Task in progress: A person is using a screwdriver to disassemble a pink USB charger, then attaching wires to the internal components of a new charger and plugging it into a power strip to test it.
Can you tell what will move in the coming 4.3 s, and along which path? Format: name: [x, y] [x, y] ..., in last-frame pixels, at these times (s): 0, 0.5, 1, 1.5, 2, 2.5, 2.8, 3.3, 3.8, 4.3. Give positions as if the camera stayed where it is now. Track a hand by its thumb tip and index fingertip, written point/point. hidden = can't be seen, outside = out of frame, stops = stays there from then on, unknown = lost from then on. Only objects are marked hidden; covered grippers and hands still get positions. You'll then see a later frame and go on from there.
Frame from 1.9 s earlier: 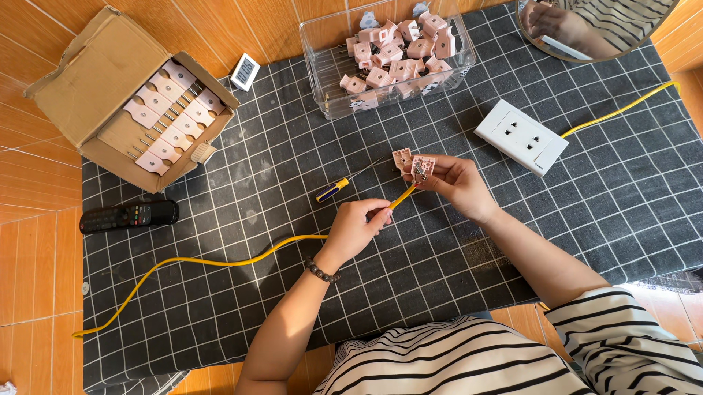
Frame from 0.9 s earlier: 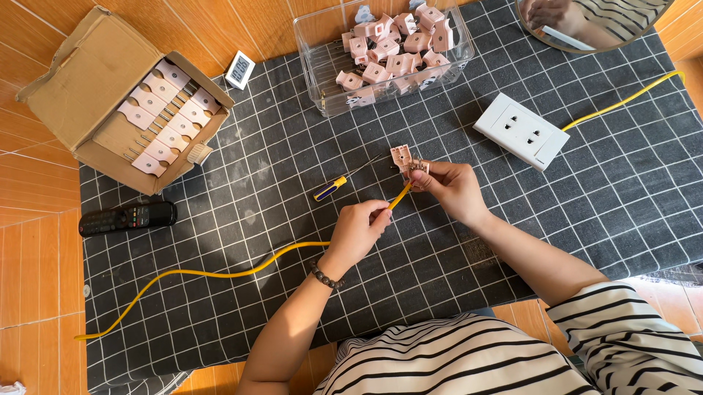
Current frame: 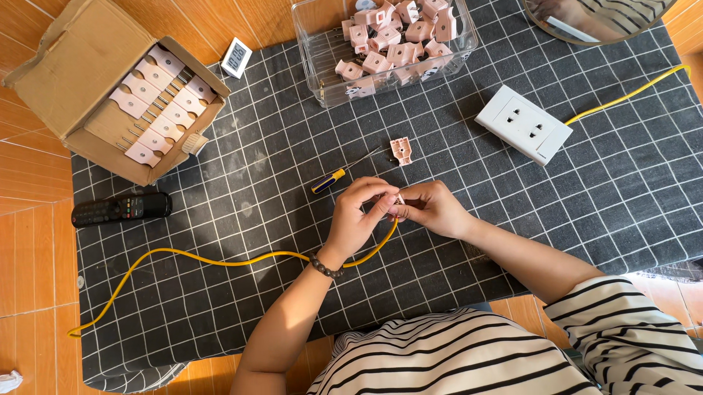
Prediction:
pink plug body with metal prongs: [398, 200] [397, 204] [397, 202] [406, 172] [406, 171] [393, 190] [392, 193] [391, 191] [408, 179] [406, 175]
pink plug cover: [401, 150] [401, 150] [401, 150] [401, 150] [401, 150] [401, 150] [401, 150] [401, 150] [401, 152] [374, 176]
left hand: [393, 196]/[397, 189] [392, 194]/[396, 194] [391, 194]/[393, 188] [397, 207]/[398, 194] [396, 208]/[405, 198] [385, 187]/[388, 175] [384, 187]/[388, 182] [381, 181]/[383, 177] [399, 169]/[405, 138] [381, 188]/[379, 162]
right hand: [388, 212]/[382, 201] [389, 219]/[386, 210] [389, 210]/[385, 204] [406, 166]/[396, 164] [402, 171]/[394, 167] [386, 190]/[378, 187] [385, 198]/[378, 192] [385, 195]/[380, 189] [403, 178]/[395, 176] [400, 175]/[392, 174]

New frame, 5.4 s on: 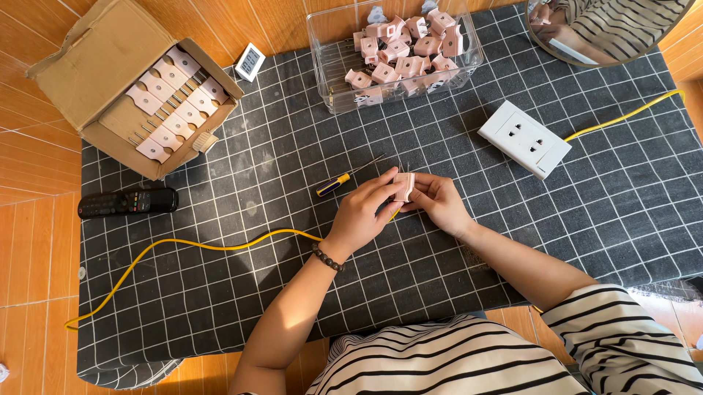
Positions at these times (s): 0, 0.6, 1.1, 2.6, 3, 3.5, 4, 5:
pink plug body with metal prongs: [406, 189] [410, 187] [397, 205] [393, 210] [394, 209] [395, 207] [399, 201] [400, 193]
pink plug cover: [403, 185] [409, 185] [397, 203] [394, 208] [395, 207] [396, 206] [399, 199] [399, 191]
left hand: [399, 201]/[404, 186] [404, 205]/[407, 184] [388, 196]/[399, 173] [378, 187]/[374, 186] [373, 188]/[370, 187] [370, 192]/[365, 191] [369, 188]/[366, 188] [397, 199]/[399, 197]
right hand: [405, 187]/[395, 176] [396, 193]/[395, 178] [386, 217]/[383, 197] [386, 222]/[381, 203] [387, 222]/[382, 202] [387, 220]/[382, 201] [390, 212]/[387, 194] [394, 207]/[392, 180]

